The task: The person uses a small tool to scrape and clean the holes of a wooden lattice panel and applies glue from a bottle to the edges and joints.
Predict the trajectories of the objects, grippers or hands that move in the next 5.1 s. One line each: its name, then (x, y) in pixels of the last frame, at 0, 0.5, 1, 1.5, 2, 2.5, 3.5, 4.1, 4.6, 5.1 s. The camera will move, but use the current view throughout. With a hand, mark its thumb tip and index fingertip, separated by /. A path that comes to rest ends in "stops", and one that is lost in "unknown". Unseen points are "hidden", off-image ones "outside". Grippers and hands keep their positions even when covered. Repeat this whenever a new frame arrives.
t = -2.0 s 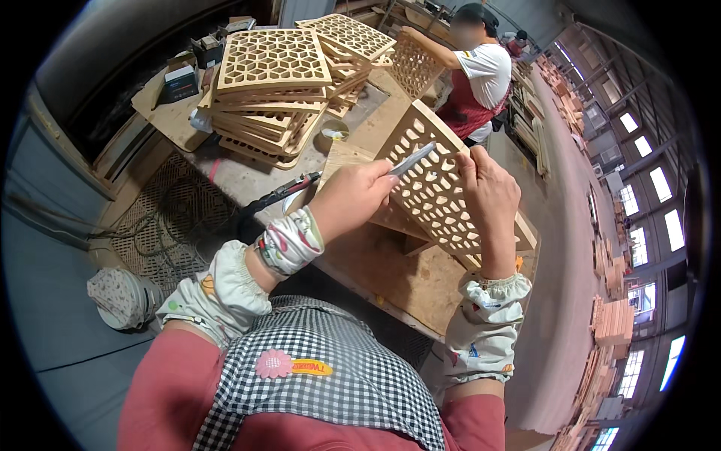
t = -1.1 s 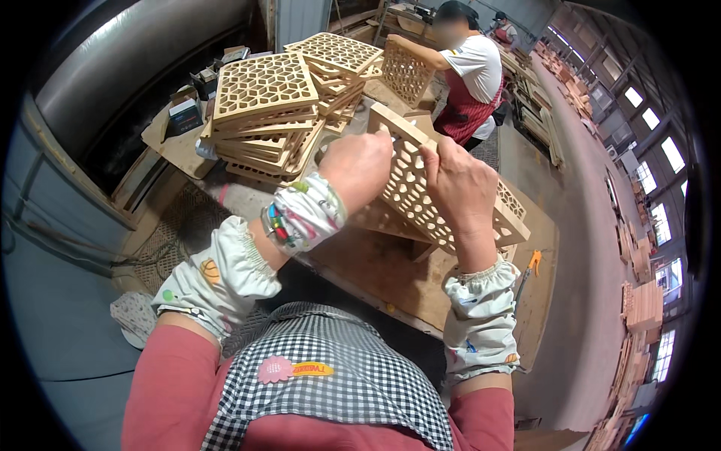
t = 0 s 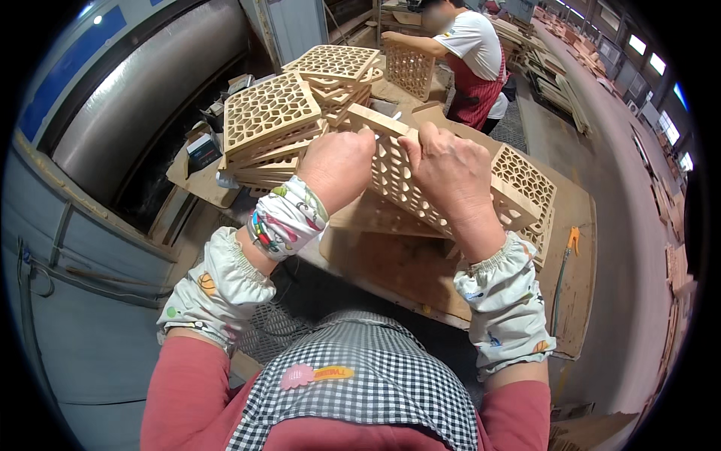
wooden lattice panel: (422, 178) (436, 177) (429, 181) (429, 175) (415, 177) (406, 163) (397, 161) (394, 159) (381, 164) (383, 161)
small silver hand file: (370, 131) (383, 130) (387, 120) (380, 137) (378, 141) (341, 246) (388, 163) (395, 153) (386, 157) (386, 156)
left hand: (364, 150)/(358, 153) (377, 145)/(372, 162) (384, 136)/(368, 139) (376, 139)/(388, 156) (375, 149)/(383, 165) (331, 265)/(341, 272) (377, 188)/(366, 194) (390, 161)/(393, 176) (386, 159)/(395, 181) (384, 155)/(394, 175)
right hand: (408, 140)/(431, 147) (419, 126)/(442, 137) (415, 130)/(436, 140) (416, 131)/(439, 141) (409, 141)/(439, 150) (421, 133)/(439, 116) (458, 176)/(488, 174) (433, 146)/(458, 153) (423, 155)/(449, 163) (422, 153)/(445, 158)

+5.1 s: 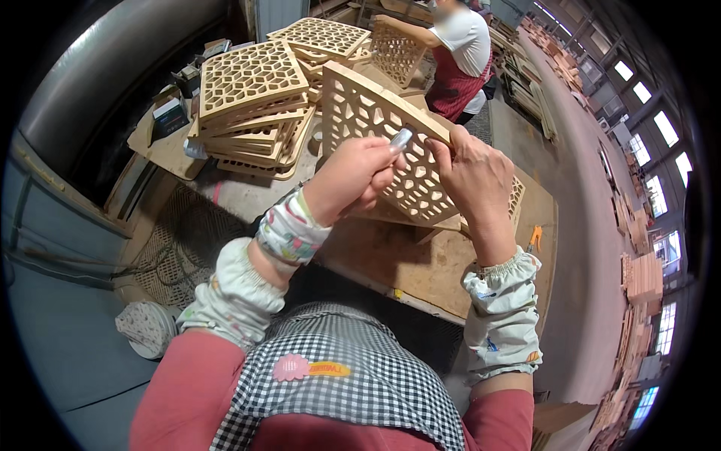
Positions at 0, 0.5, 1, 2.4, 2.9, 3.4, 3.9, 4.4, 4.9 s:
wooden lattice panel: (391, 144) (397, 138) (391, 145) (386, 133) (446, 153) (435, 147) (433, 153) (439, 151) (437, 143)
small silver hand file: (400, 140) (363, 207) (439, 198) (450, 177) (292, 209) (300, 147) (319, 134) stops
left hand: (398, 139)/(406, 160) (348, 221)/(355, 239) (421, 213)/(424, 233) (446, 183)/(446, 205) (285, 229)/(293, 226) (293, 157)/(293, 155) (309, 145)/(308, 141) (316, 129)/(324, 140) (294, 213)/(294, 195)
right hand: (433, 143)/(454, 151) (445, 134)/(468, 139) (468, 179)/(474, 151) (453, 177)/(455, 127) (500, 166)/(508, 136) (487, 155)/(504, 156) (492, 157)/(505, 160) (497, 155)/(507, 156) (488, 153)/(506, 160)

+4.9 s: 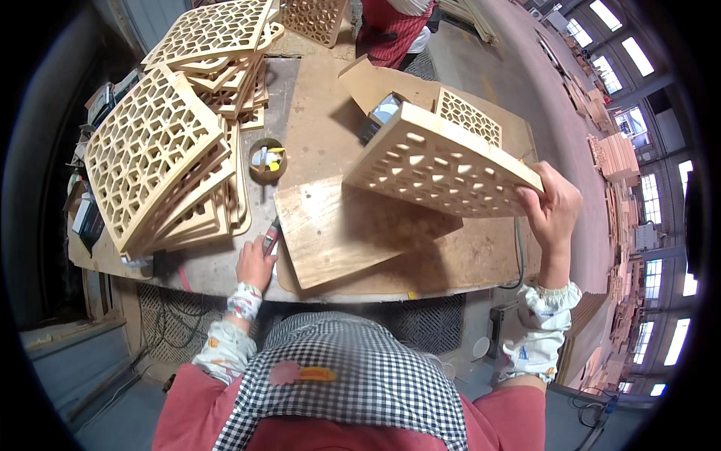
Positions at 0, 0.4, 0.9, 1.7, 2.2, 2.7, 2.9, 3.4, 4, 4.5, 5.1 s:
wooden lattice panel: (437, 167) (447, 172) (452, 183) (459, 227) (468, 178) (464, 200) (473, 225) (462, 261) (454, 272) (455, 252) (456, 274)
red and black pneumatic file: (269, 240) (249, 284) (315, 384) (324, 371) (323, 371) (333, 370) (338, 373) (363, 347) (359, 326) (367, 320) (368, 301)
left hand: (272, 259)/(261, 239) (249, 295)/(258, 294) (330, 406)/(319, 363) (329, 383)/(331, 358) (329, 381)/(329, 361) (339, 380)/(339, 360) (350, 384)/(345, 363) (371, 361)/(368, 331) (372, 332)/(367, 316) (373, 321)/(373, 320) (376, 311)/(367, 300)
right hand: (514, 184)/(532, 181) (527, 198)/(531, 184) (510, 212)/(513, 192) (537, 248)/(563, 226) (530, 227)/(531, 211) (518, 250)/(525, 229) (522, 265)/(530, 244) (528, 278)/(538, 242) (519, 285)/(533, 249) (528, 264)/(533, 241) (511, 289)/(531, 261)

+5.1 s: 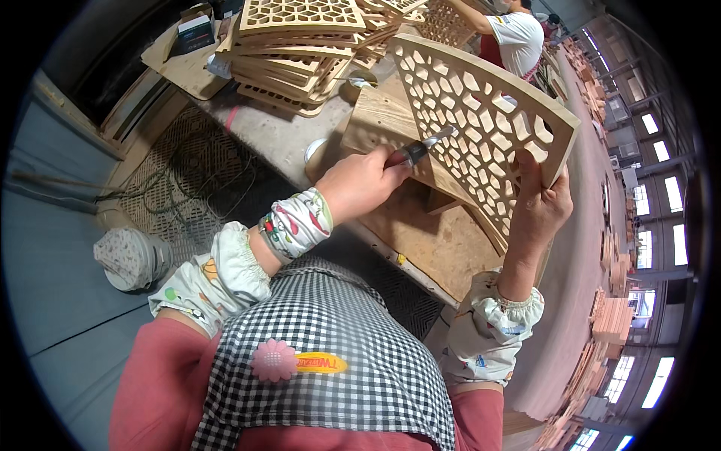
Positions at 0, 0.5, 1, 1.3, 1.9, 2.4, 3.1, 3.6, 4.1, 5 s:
wooden lattice panel: (482, 126) (491, 127) (487, 127) (489, 124) (490, 126) (449, 116) stops
red and black pneumatic file: (395, 161) (381, 166) (397, 143) (399, 148) (387, 159) (362, 171) (392, 156) (388, 151) (400, 141) (401, 132)
left hand: (395, 175)/(390, 170) (392, 170)/(383, 171) (404, 157)/(392, 152) (406, 153)/(399, 155) (393, 160)/(386, 173) (368, 176)/(356, 169) (398, 169)/(384, 155) (391, 164)/(376, 153) (409, 154)/(390, 143) (407, 147)/(391, 136)
right hand: (519, 153)/(535, 147) (539, 156)/(540, 160) (535, 155)/(537, 158) (537, 151)/(538, 155) (540, 147)/(539, 150) (447, 71)/(475, 75) (447, 68)/(467, 71) (449, 69)/(470, 73) (452, 68)/(472, 73) (450, 76)/(476, 81)

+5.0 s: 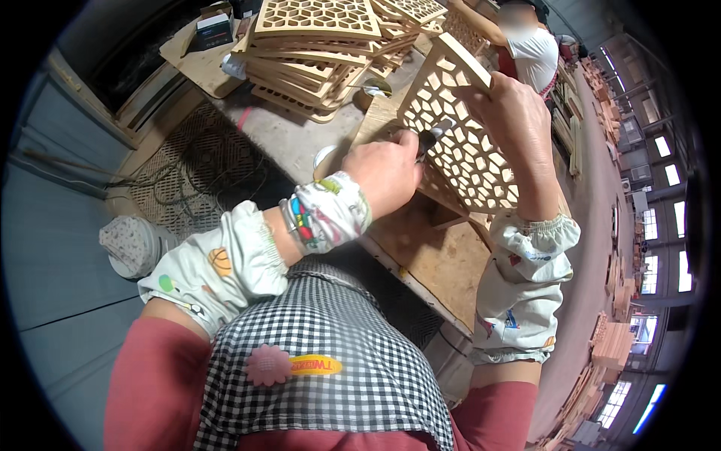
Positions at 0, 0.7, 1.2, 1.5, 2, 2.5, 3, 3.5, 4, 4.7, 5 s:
red and black pneumatic file: (410, 148) (401, 156) (410, 146) (411, 143) (395, 150) (404, 141) (382, 134) (392, 128) (382, 158) stops
left hand: (415, 164)/(400, 151) (405, 169)/(390, 154) (418, 162)/(399, 143) (418, 161)/(398, 144) (400, 167)/(382, 152) (411, 160)/(392, 144) (387, 149)/(372, 136) (402, 134)/(389, 130) (389, 130)/(396, 157) stops
right hand: (464, 92)/(490, 98) (464, 94)/(495, 105) (454, 88)/(488, 102) (457, 88)/(493, 107) (460, 90)/(495, 113) (461, 94)/(495, 114) (466, 93)/(497, 114) (464, 96)/(497, 116) (469, 105)/(499, 120) (471, 112)/(503, 127) (473, 113)/(504, 126)

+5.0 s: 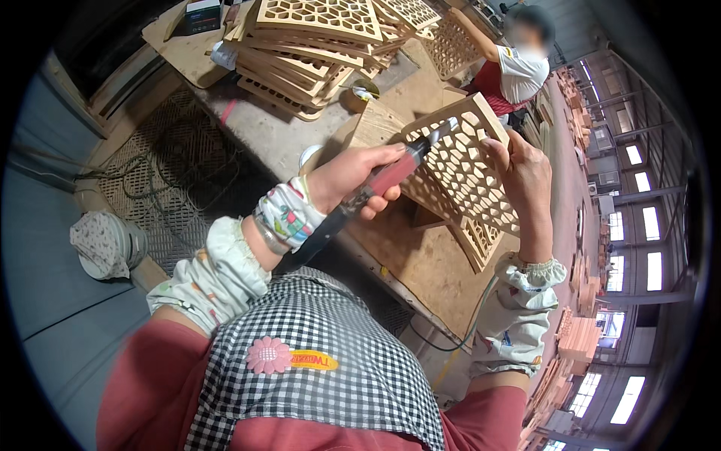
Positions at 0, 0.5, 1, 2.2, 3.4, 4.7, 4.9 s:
wooden lattice panel: (467, 167) (481, 160) (473, 173) (474, 167) (484, 137) (500, 131) (501, 129)
red and black pneumatic file: (391, 173) (443, 232) (537, 256) (494, 210) (376, 74) (409, 80) (409, 80)
left hand: (396, 148)/(404, 169) (374, 196)/(368, 195) (384, 175)/(371, 143) (404, 161)/(397, 138) (357, 115)/(362, 113) (362, 94)/(365, 94) (364, 95)/(365, 96)
right hand: (481, 139)/(504, 152) (512, 165)/(532, 175) (492, 177)/(518, 190) (498, 168)/(524, 187) (511, 157)/(534, 170) (512, 146)/(535, 166) (512, 144)/(536, 164)

